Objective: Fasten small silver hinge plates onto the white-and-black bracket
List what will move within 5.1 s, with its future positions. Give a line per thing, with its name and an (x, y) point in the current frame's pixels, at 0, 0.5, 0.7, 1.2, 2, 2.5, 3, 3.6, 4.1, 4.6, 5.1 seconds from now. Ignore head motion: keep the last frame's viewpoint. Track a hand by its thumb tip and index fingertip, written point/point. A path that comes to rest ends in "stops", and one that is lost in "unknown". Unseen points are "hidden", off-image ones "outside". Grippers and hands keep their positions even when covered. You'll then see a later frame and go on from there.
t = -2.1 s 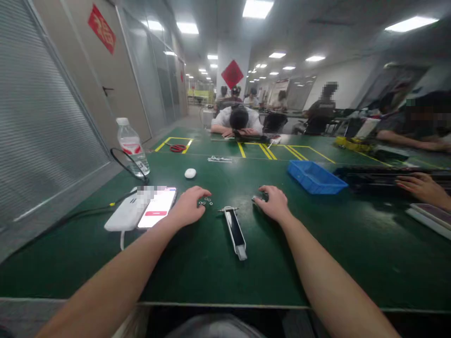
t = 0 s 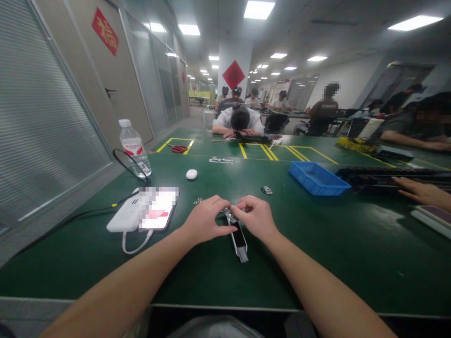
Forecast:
white-and-black bracket: (238, 238) (238, 238) (238, 238) (237, 235) (239, 224) (240, 223) (240, 223) (237, 221) stops
small silver hinge plate: (230, 215) (228, 216) (229, 218) (210, 202) (213, 209) (218, 209) (220, 208) (220, 204) stops
left hand: (233, 228)/(230, 211) (229, 221)/(228, 213) (236, 227)/(231, 212) (214, 208)/(216, 195) (216, 214)/(218, 202) (220, 216)/(223, 202) (223, 217)/(227, 202) (224, 206)/(222, 197) (225, 206)/(221, 198) (207, 203)/(210, 198) (212, 204)/(213, 205)
right hand: (233, 207)/(237, 214) (230, 209)/(234, 217) (231, 208)/(235, 216) (228, 215)/(236, 202) (233, 220)/(236, 196) (233, 219)/(235, 195) (233, 221)/(234, 194) (231, 219)/(235, 192) (232, 218)/(236, 191) (235, 215)/(238, 190) (235, 215)/(238, 191)

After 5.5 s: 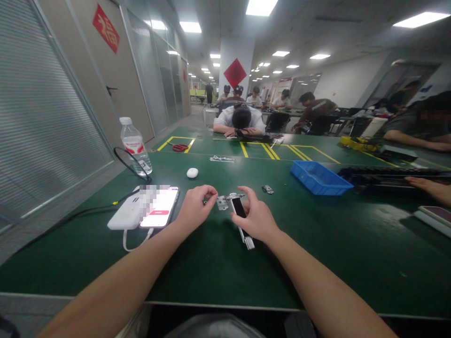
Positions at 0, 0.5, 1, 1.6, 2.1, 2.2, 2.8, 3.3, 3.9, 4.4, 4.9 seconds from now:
white-and-black bracket: (241, 218) (240, 218) (241, 219) (240, 220) (237, 223) (236, 224) (235, 231) stops
small silver hinge plate: (223, 203) (223, 204) (223, 204) (223, 205) (221, 210) (221, 211) (218, 217) stops
small silver nut: (216, 194) (221, 197) (222, 198) (222, 199) (221, 205) (221, 206) (221, 211) (221, 211) hidden hidden hidden
left hand: (215, 196)/(216, 197) (219, 200)/(220, 202) (219, 201)/(220, 200) (220, 201)/(221, 202) (218, 207)/(220, 207) (218, 208)/(220, 208) (220, 212)/(220, 213) stops
right hand: (235, 214)/(238, 190) (235, 214)/(237, 190) (234, 214)/(237, 190) (234, 216)/(236, 191) (231, 219)/(233, 195) (231, 221)/(232, 196) (230, 225)/(231, 201) stops

